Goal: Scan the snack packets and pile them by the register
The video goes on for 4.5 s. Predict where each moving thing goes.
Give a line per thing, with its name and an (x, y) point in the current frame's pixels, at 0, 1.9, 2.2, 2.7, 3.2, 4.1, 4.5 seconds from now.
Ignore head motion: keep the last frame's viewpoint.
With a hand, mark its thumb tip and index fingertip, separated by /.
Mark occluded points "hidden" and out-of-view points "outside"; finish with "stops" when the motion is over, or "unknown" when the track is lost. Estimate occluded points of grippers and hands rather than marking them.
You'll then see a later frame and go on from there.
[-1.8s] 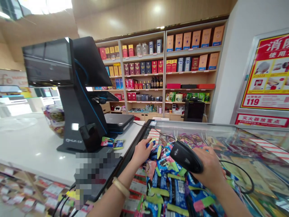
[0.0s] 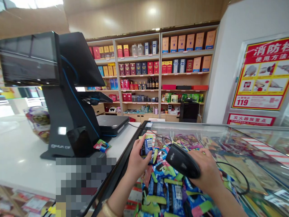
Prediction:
black handheld barcode scanner: (182, 161) (189, 157) (189, 158) (187, 157) (185, 161) (183, 160) (196, 145)
blue snack packet with green ends: (148, 146) (161, 154) (161, 154) (161, 154) (161, 154) (161, 154) hidden
blue snack packet with pink ends: (102, 146) hidden (107, 147) (136, 133) (145, 141) (150, 144) (152, 146)
right hand: (189, 167)/(185, 162) (190, 162)/(189, 158) (189, 162)/(189, 158) (186, 162)/(189, 159) (188, 166)/(186, 163) (188, 166)/(186, 162) (199, 153)/(198, 148)

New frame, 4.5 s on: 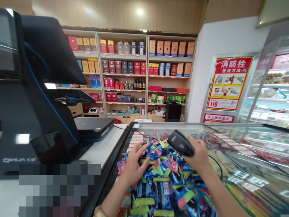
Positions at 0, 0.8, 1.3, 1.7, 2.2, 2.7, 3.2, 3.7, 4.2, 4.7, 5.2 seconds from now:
black handheld barcode scanner: (181, 143) (186, 154) (183, 156) (183, 158) (178, 169) (174, 169) (180, 165) (183, 164) (182, 163) (181, 163) (178, 166)
blue snack packet with pink ends: (142, 148) hidden hidden (138, 145) (135, 139) (147, 143) (118, 139) (97, 155) stops
blue snack packet with green ends: hidden hidden hidden hidden hidden hidden hidden hidden (132, 156) (131, 145) (139, 146)
left hand: (148, 157)/(149, 144) (148, 156)/(145, 141) (147, 155)/(148, 145) (130, 143)/(135, 141) (128, 143)/(131, 136) (138, 150)/(142, 140) (112, 146)/(116, 141) (101, 152)/(101, 146) (137, 159)/(137, 145) (134, 146)/(133, 142) (137, 146)/(135, 142)
right hand: (183, 150)/(182, 146) (189, 159)/(188, 156) (186, 160)/(184, 157) (185, 162)/(183, 157) (179, 170)/(177, 166) (177, 171)/(175, 168) (182, 167)/(179, 162) (185, 166)/(183, 161) (184, 166)/(182, 160) (182, 166)/(180, 160) (181, 168)/(178, 162)

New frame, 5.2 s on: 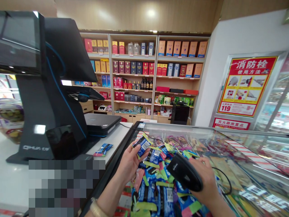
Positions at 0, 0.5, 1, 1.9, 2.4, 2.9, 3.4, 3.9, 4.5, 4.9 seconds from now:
blue snack packet with green ends: (143, 146) (145, 146) (146, 147) (100, 151) stops
blue snack packet with pink ends: hidden hidden hidden hidden (133, 157) (131, 148) (142, 144) (147, 148) (127, 141) (105, 147)
left hand: (141, 146)/(140, 142) (148, 149)/(145, 144) (149, 150)/(146, 146) (103, 142)/(104, 142) (135, 152)/(132, 151) (130, 145)/(127, 141) (144, 149)/(137, 144) (152, 155)/(142, 150) (130, 142)/(122, 143) (114, 145)/(106, 140)

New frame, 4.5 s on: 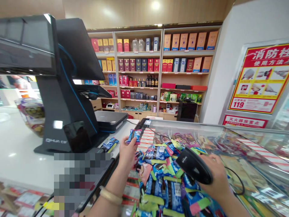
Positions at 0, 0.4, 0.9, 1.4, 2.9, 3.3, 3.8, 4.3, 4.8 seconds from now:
black handheld barcode scanner: (194, 166) (196, 167) (195, 164) (196, 162) (188, 173) (195, 171) (196, 169) (197, 165) (196, 167)
blue snack packet with pink ends: (134, 136) (114, 141) (119, 138) (119, 138) (119, 138) hidden hidden hidden hidden
blue snack packet with pink ends: hidden (136, 159) (138, 154) (136, 138) (156, 145) (123, 135) (115, 140) (117, 138) (117, 138)
blue snack packet with barcode: hidden hidden hidden hidden hidden (149, 154) (149, 154) (157, 152) (156, 146)
left hand: (137, 137)/(130, 138) (122, 140)/(115, 135) (139, 160)/(140, 148) (139, 141)/(135, 136) (162, 157)/(160, 144) (123, 136)/(124, 136) (122, 138)/(120, 136) (161, 160)/(156, 141) (155, 153)/(156, 139)
right hand: (197, 169)/(194, 161) (198, 170)/(195, 162) (198, 167)/(196, 162) (199, 166)/(197, 160) (191, 174)/(189, 171) (198, 173)/(193, 165) (197, 171)/(195, 165) (201, 168)/(198, 162) (199, 169)/(196, 163)

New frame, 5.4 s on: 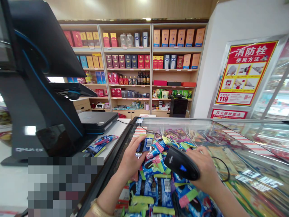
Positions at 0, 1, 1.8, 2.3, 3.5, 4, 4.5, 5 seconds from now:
black handheld barcode scanner: (182, 164) (188, 161) (188, 158) (186, 166) (179, 168) (184, 166) (184, 164) (184, 163)
blue snack packet with barcode: (144, 145) (94, 146) (94, 146) (94, 146) (94, 146) hidden hidden hidden
blue snack packet with pink ends: hidden hidden (129, 151) (135, 145) (144, 151) (104, 140) (101, 147) (101, 147)
left hand: (144, 152)/(146, 137) (124, 139)/(121, 134) (135, 145)/(135, 145) (132, 138)/(142, 138) (142, 143)/(151, 147) (102, 137)/(105, 133) (122, 138)/(119, 135) (132, 163)/(137, 155)
right hand: (185, 165)/(184, 165) (191, 163)/(187, 158) (191, 160)/(189, 156) (188, 168)/(184, 161) (184, 168)/(182, 168) (186, 168)/(181, 161) (188, 167)/(182, 159) (187, 166)/(182, 158)

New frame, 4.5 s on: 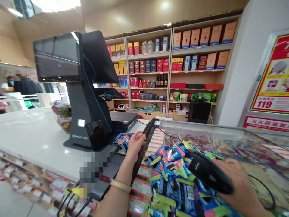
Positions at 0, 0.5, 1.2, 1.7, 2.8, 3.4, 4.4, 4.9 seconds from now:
black handheld barcode scanner: (210, 173) (209, 172) (207, 183) (200, 181) (208, 179) (210, 172) (207, 170) (205, 171)
blue snack packet with green ends: (154, 159) (154, 154) (156, 147) (166, 152) (123, 140) (125, 138) stops
blue snack packet with pink ends: hidden hidden hidden hidden hidden (161, 151) (166, 142) (167, 146)
left hand: (145, 137)/(142, 133) (152, 160)/(157, 154) (160, 149)/(164, 142) (171, 148)/(171, 146) (135, 135)/(125, 130) (161, 158)/(163, 144) (169, 150)/(165, 137) (170, 151)/(167, 139)
right hand: (214, 177)/(207, 166) (213, 176)/(208, 166) (211, 179)/(205, 175) (205, 180)/(199, 175) (212, 180)/(206, 173) (213, 176)/(209, 168) (213, 174)/(208, 169) (210, 175)/(209, 175)

